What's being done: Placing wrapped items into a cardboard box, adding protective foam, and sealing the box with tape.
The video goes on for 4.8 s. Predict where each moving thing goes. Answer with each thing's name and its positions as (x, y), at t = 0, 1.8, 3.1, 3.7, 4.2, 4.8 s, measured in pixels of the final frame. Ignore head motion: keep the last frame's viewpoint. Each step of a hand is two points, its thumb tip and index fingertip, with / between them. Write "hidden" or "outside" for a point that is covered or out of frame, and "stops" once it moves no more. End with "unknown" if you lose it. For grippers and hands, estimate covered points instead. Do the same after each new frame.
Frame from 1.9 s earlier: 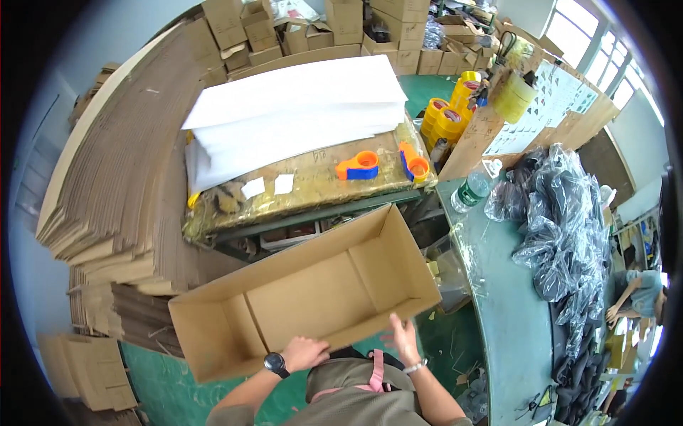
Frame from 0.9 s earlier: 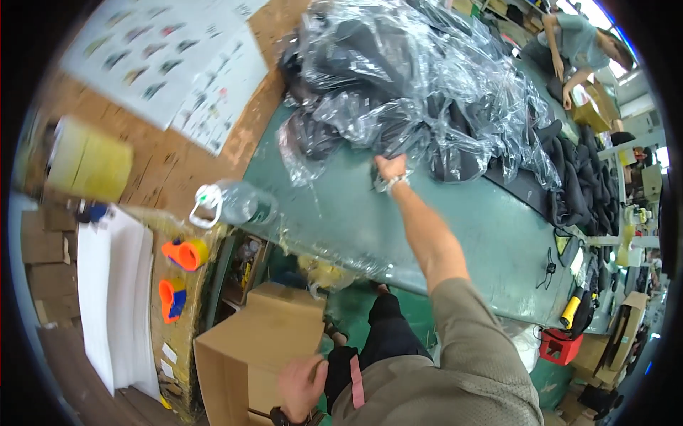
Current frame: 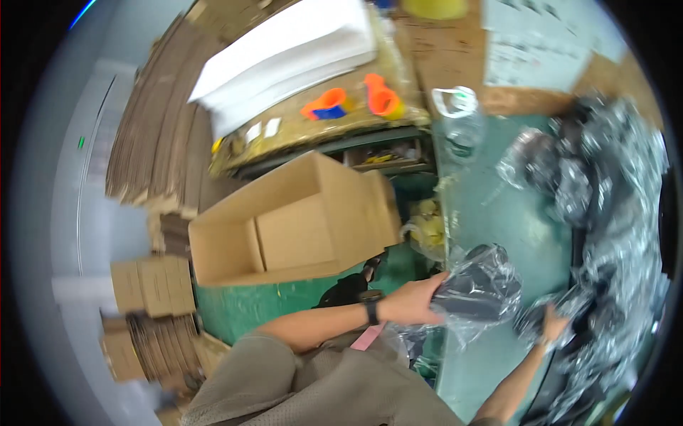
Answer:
plastic-wrapped black bicycle saddle: (477, 290) (277, 243) hidden hidden (259, 236) (259, 236)
plastic-wrapped black bicycle saddle: (550, 317) (521, 319) (554, 297) (534, 271) (490, 352) (268, 236)
plastic-wrapped black bicycle saddle: hidden (541, 410) (582, 417) (557, 404) (522, 365) (432, 296)
left hand: (442, 318)/(447, 272) (260, 213)/(258, 206) (533, 300)/(555, 292) (524, 278)/(541, 264) (487, 345)/(504, 311) (282, 228)/(278, 219)
right hand: (547, 309)/(559, 319) (389, 241)/(409, 232) (564, 380)/(574, 385) (518, 383)/(521, 395) (487, 361)/(500, 372) (452, 316)/(479, 311)

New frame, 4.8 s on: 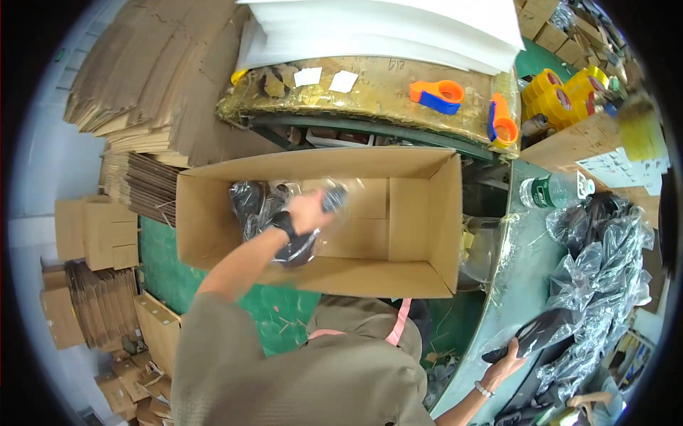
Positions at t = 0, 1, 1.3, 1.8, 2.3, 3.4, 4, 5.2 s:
plastic-wrapped black bicycle saddle: (307, 224) (303, 204) stops
plastic-wrapped black bicycle saddle: (539, 332) (360, 204) (334, 222) hidden hidden hidden hidden (334, 208)
plastic-wrapped black bicycle saddle: hidden hidden (583, 300) (563, 288) (551, 314) (524, 304) (516, 298) (388, 201)
plastic-wrapped black bicycle saddle: hidden hidden hidden (555, 369) (555, 369) (555, 369) (511, 365) (501, 314)
left hand: (328, 217)/(322, 203) (364, 218)/(349, 204) (343, 209)/(321, 198) (546, 287)/(553, 278) (515, 315)/(515, 309) (497, 308)/(510, 284) (489, 305)/(500, 279) (381, 226)/(365, 216)
right hand: (514, 339)/(524, 335) (354, 246)/(354, 231) (474, 310)/(484, 305) (534, 311)/(546, 313) (518, 318)/(522, 319) (541, 358)/(535, 362) (504, 368)/(501, 368) (503, 311)/(511, 289)

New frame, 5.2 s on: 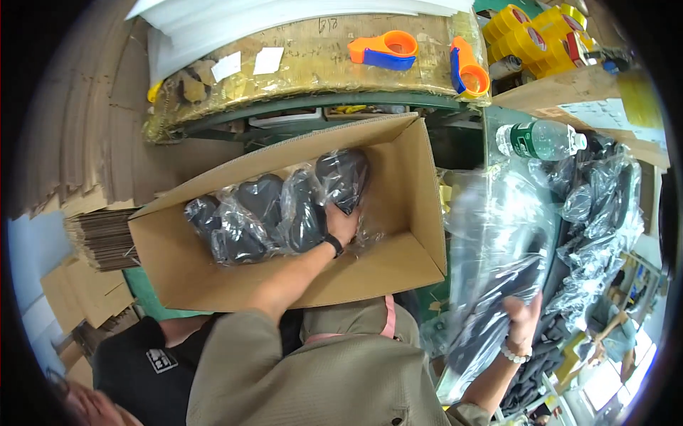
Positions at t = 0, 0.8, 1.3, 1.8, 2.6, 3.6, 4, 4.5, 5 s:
plastic-wrapped black bicycle saddle: (343, 181) (311, 193) (286, 179) (286, 179) (323, 195) hidden hidden hidden hidden
plastic-wrapped black bicycle saddle: (496, 304) (363, 207) (340, 199) (340, 199) (340, 199) (391, 217) hidden hidden hidden
white foam sheet: hidden hidden outside (255, 5) (263, 120) (332, 144) (428, 142) (474, 186) (481, 216)
plastic-wrapped black bicycle saddle: hidden hidden hidden hidden hidden hidden hidden (585, 298) (565, 295)
left hand: (343, 207)/(323, 201) (335, 225)/(326, 210) outside outside (323, 240)/(326, 226) (382, 228)/(391, 200) (372, 246)/(376, 216) (330, 212)/(331, 195) (397, 183)/(378, 173)
right hand: (498, 296)/(503, 265) (363, 191)/(386, 170) (354, 217)/(363, 196) (374, 174)/(383, 145) (398, 160)/(370, 129) (404, 174)/(393, 150) (388, 178)/(391, 164) (529, 255)/(533, 254) (547, 302)/(545, 302)

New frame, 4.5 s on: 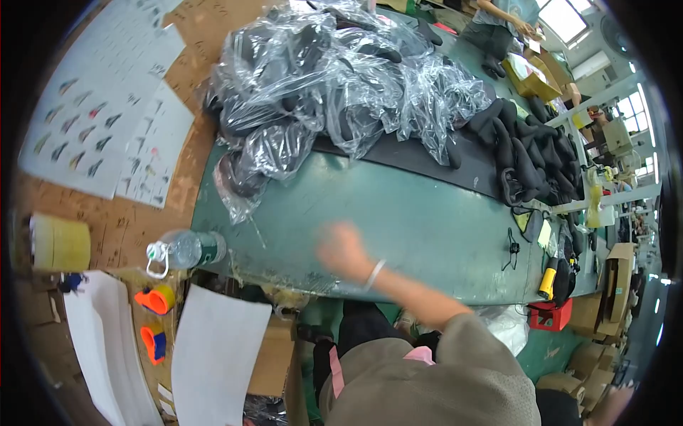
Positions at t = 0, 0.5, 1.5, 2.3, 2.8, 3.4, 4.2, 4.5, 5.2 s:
white foam sheet: (213, 357) (243, 342) (239, 311) (218, 411) outside (227, 419) (228, 416) outside (264, 398)
plastic-wrapped black bicycle saddle: (432, 122) (443, 125) (434, 199) (322, 318) outside (241, 367) (249, 347) hidden hidden
left hand: outside/(224, 415) (213, 397)/(215, 391) (240, 339)/(233, 337) outside outside outside outside outside outside
right hand: (325, 251)/(328, 240) (450, 149)/(451, 150) (407, 236)/(425, 232) (361, 325)/(361, 311) (258, 417)/(242, 398) (277, 353)/(269, 331) (271, 336)/(268, 320) (235, 385)/(226, 374) (260, 355)/(254, 348)

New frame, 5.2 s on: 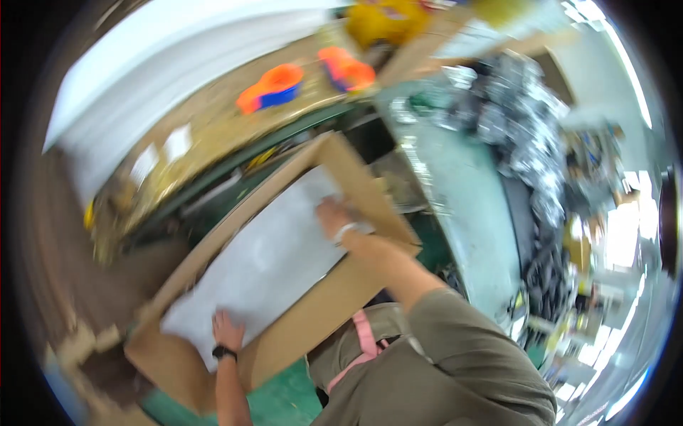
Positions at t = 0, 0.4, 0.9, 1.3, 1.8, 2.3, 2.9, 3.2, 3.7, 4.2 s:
white foam sheet: (265, 261) (249, 279) stops
plastic-wrapped black bicycle saddle: hidden (530, 163) (530, 163) (523, 160) (480, 217) (489, 220) (489, 221) (491, 200) (264, 298) (216, 311)
plastic-wrapped black bicycle saddle: hidden (493, 127) (493, 127) (493, 127) (487, 133) (471, 185) (531, 213) (288, 301) (198, 331) (188, 339)
left hand: (238, 330)/(219, 314) (309, 251)/(301, 238) (509, 173)/(498, 152) (503, 183)/(499, 166) (485, 146)/(486, 124) (472, 200)/(465, 173) (523, 236)/(516, 216) (339, 307)/(302, 309) (192, 317)/(190, 315) (206, 312)/(197, 308)
right hand: (317, 218)/(314, 206) (406, 222)/(408, 203) (517, 179)/(517, 181) (517, 167)/(520, 172) (482, 243)/(479, 246) (479, 234)/(491, 234) (478, 230)/(474, 235) (482, 232)/(481, 224) (318, 326)/(314, 294) (241, 311)/(246, 320)

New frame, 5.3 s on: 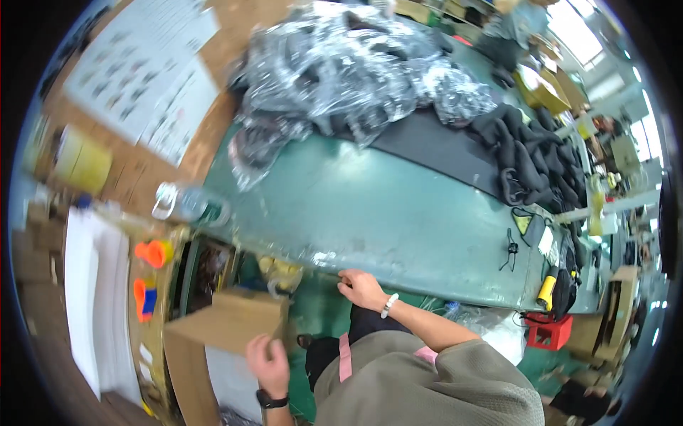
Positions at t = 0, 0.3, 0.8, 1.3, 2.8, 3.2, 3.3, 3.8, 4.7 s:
plastic-wrapped black bicycle saddle: hidden (365, 84) (341, 88) (360, 205) (408, 217) (405, 229) (405, 239) (416, 255) (239, 388)
plastic-wrapped black bicycle saddle: hidden hidden hidden hidden (323, 190) (329, 211) (331, 212) (225, 348) (244, 410)
left hand: (277, 346)/(267, 339) (371, 187)/(348, 166) (329, 117)/(309, 102) (364, 255)/(354, 244) (294, 219)/(287, 213) (336, 242)/(314, 233) (338, 246)/(322, 247) (268, 385)/(245, 377) (243, 406)/(232, 396)
right hand: (341, 286)/(342, 277) (409, 226)/(419, 215) (400, 230)/(413, 215) (370, 221)/(387, 220) (398, 243)/(415, 244) (399, 258)/(415, 255) (401, 268)/(415, 263) (416, 263)/(417, 264) (240, 382)/(249, 384)

